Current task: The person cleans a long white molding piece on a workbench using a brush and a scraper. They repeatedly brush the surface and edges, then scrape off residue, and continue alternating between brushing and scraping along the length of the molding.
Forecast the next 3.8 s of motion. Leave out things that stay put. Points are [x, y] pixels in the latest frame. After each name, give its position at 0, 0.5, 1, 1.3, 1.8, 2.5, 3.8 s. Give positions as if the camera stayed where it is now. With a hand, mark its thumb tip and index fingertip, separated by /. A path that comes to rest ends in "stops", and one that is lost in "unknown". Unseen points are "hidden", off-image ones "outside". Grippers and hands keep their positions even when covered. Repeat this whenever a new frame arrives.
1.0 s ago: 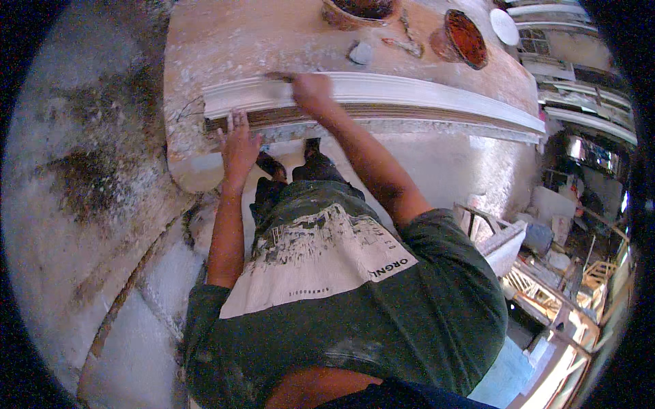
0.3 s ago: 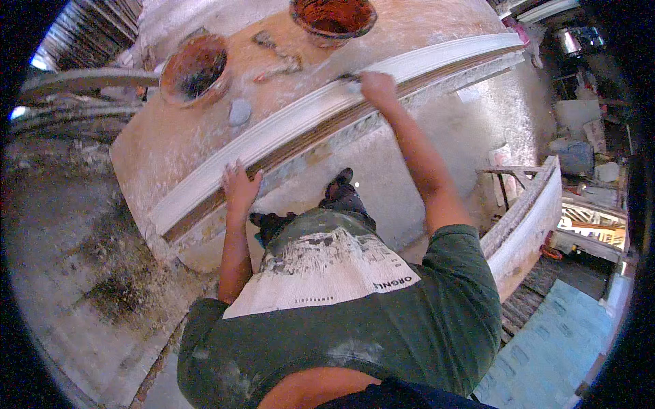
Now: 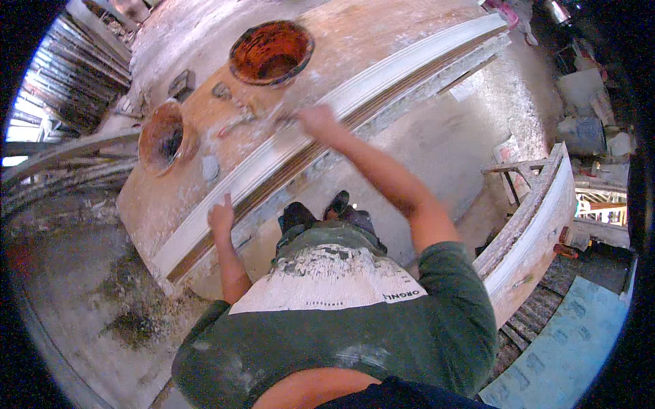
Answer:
small dark flat brush: [288, 120] [382, 62] [444, 39] [446, 40] [469, 34] [494, 28] [461, 41]
left hand: [231, 195]/[220, 204] [222, 194]/[205, 196] [235, 165]/[221, 182] [286, 114]/[271, 137] [408, 62]/[384, 73] [452, 60]/[437, 55] [476, 74]/[467, 73]
right hand: [310, 114]/[308, 113] [391, 69]/[392, 70] [454, 48]/[453, 48] [461, 46]/[457, 46] [514, 25]/[513, 24] [500, 30]/[495, 31] [468, 38]/[460, 38]

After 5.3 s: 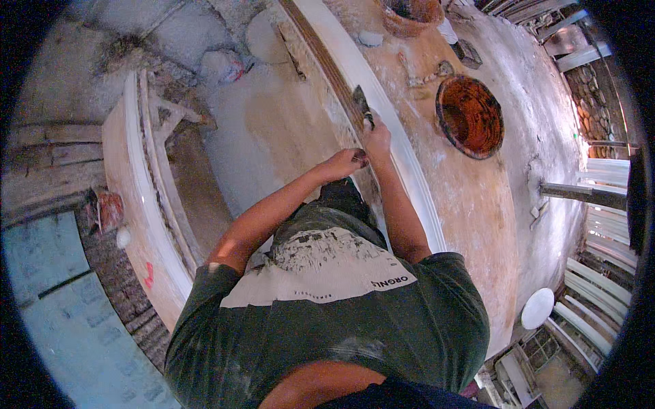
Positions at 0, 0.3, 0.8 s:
small dark flat brush: [362, 103] [335, 58] [304, 6]
left hand: [364, 163]/[366, 156] [358, 114]/[364, 118] [350, 87]/[367, 97]
right hand: [365, 120]/[371, 110] [339, 72]/[345, 63] [301, 16]/[307, 14]

